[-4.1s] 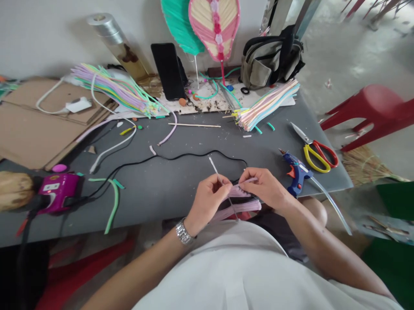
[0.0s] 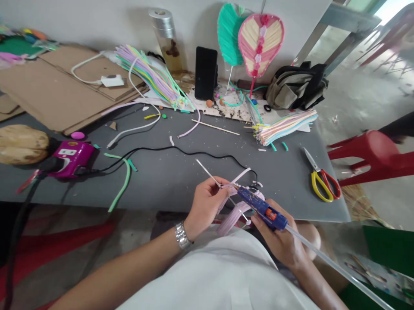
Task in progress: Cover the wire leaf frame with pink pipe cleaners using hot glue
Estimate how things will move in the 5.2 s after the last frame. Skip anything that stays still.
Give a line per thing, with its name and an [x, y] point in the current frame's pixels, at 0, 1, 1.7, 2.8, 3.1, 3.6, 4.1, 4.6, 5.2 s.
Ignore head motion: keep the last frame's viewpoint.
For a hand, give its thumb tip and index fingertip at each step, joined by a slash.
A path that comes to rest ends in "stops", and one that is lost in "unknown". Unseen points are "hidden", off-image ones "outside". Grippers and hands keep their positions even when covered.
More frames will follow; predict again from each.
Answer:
blue hot glue gun: [263, 209] [263, 212] [263, 213] [265, 213] [267, 214] [266, 215] [268, 215] [272, 213] [294, 189]
right hand: [254, 214]/[260, 223] [256, 216]/[259, 222] [256, 219]/[259, 224] [258, 219]/[260, 224] [259, 218]/[263, 226] [258, 220]/[261, 227] [260, 219]/[265, 228] [260, 219]/[264, 228] [295, 203]/[298, 199]

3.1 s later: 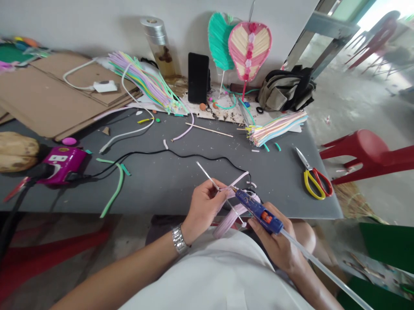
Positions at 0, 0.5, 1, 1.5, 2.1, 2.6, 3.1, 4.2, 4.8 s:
blue hot glue gun: [259, 213] [258, 214] [260, 214] [264, 211] [286, 188] stops
left hand: [234, 190]/[228, 193] [233, 191]/[228, 193] [234, 190]/[228, 193] [234, 191]/[228, 194] [231, 189]/[224, 192] [236, 194]/[231, 198] [236, 191]/[232, 198] [239, 191]/[235, 197] [240, 192]/[237, 198]
right hand: [252, 218]/[256, 226] [251, 219]/[254, 226] [253, 219]/[258, 227] [253, 219]/[258, 227] [288, 202]/[292, 197] [243, 185]/[241, 189] [243, 190]/[243, 192] [244, 201]/[238, 199] [242, 203]/[237, 197]

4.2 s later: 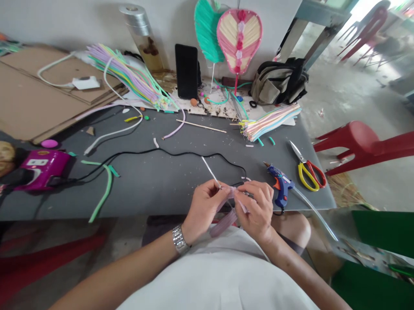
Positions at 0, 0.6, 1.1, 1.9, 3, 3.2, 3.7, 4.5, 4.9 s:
wire leaf frame with pink pipe cleaners: [229, 209] [229, 211] [229, 211] [234, 210] [236, 207] [244, 182] [246, 163] [245, 159] [244, 161]
left hand: [232, 187]/[230, 194] [234, 188]/[231, 194] [232, 192]/[232, 198] [235, 192]/[235, 200] [237, 190]/[241, 192] [231, 194]/[243, 197] [224, 196]/[236, 199] [243, 193]/[237, 199] [243, 195]/[237, 202]
right hand: [238, 196]/[232, 195] [237, 199]/[231, 193] [236, 198]/[233, 193] [241, 197]/[235, 196] [248, 204]/[242, 197] [261, 196]/[252, 202] [264, 181]/[262, 190] [252, 188]/[252, 191] [247, 190]/[250, 192]

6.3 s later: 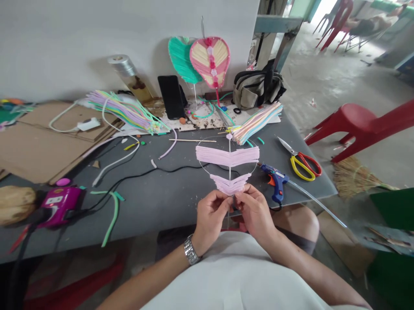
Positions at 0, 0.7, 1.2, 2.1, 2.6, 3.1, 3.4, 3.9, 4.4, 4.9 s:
wire leaf frame with pink pipe cleaners: [230, 166] [224, 166] [221, 166] [235, 172] [234, 170] [233, 175] [229, 179] stops
left hand: [234, 198]/[232, 205] [234, 196]/[230, 204] [230, 196]/[227, 204] [237, 202]/[232, 209] [236, 202]/[232, 208] [230, 201]/[227, 196] [222, 197]/[221, 200] [223, 195]/[223, 200] [221, 198]/[221, 200] [222, 199]/[222, 200]

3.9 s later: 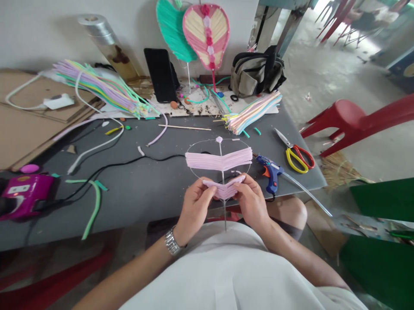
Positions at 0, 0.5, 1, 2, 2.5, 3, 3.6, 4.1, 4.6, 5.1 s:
wire leaf frame with pink pipe cleaners: [222, 169] [220, 171] [221, 170] [220, 170] [220, 168] [214, 167] [215, 167] [165, 160] [120, 177] [144, 183]
left hand: [217, 186]/[217, 191] [215, 189]/[215, 190] [216, 190]/[216, 191] [217, 189]/[216, 191] [218, 190]/[216, 189] [218, 188]/[213, 186] [216, 189]/[213, 188] [171, 178]/[170, 179] [128, 192]/[131, 194] [140, 201]/[144, 201]
right hand: [233, 184]/[235, 186] [232, 185]/[233, 187] [229, 185]/[232, 187] [224, 188]/[227, 188] [221, 189]/[224, 189] [227, 182]/[232, 189] [231, 180]/[235, 185] [225, 181]/[228, 189] [209, 175]/[217, 184] [166, 136]/[168, 141]

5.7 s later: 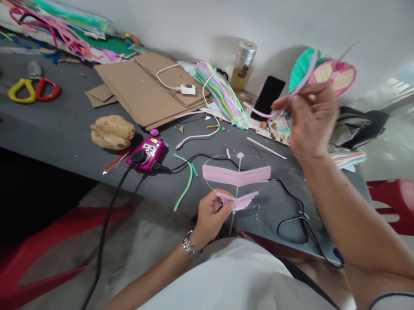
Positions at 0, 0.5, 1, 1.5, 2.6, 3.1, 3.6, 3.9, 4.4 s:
wire leaf frame with pink pipe cleaners: [237, 183] [281, 226] outside [342, 305] [321, 279] [325, 282] [318, 272] [319, 275] [322, 277]
curved pink pipe cleaner: [291, 96] outside outside [314, 294] [297, 278] [299, 278] [290, 272] [294, 271] [295, 273]
left hand: [236, 202]/[232, 200] [284, 252]/[273, 241] outside outside/[303, 307] outside outside [303, 302]/[290, 309] [307, 303]/[296, 307] [308, 304]/[293, 300]
right hand: [291, 101]/[291, 98] outside outside outside [306, 292]/[296, 292] [308, 292]/[297, 294] [299, 284]/[293, 285] [304, 284]/[292, 279] [306, 291]/[295, 290]

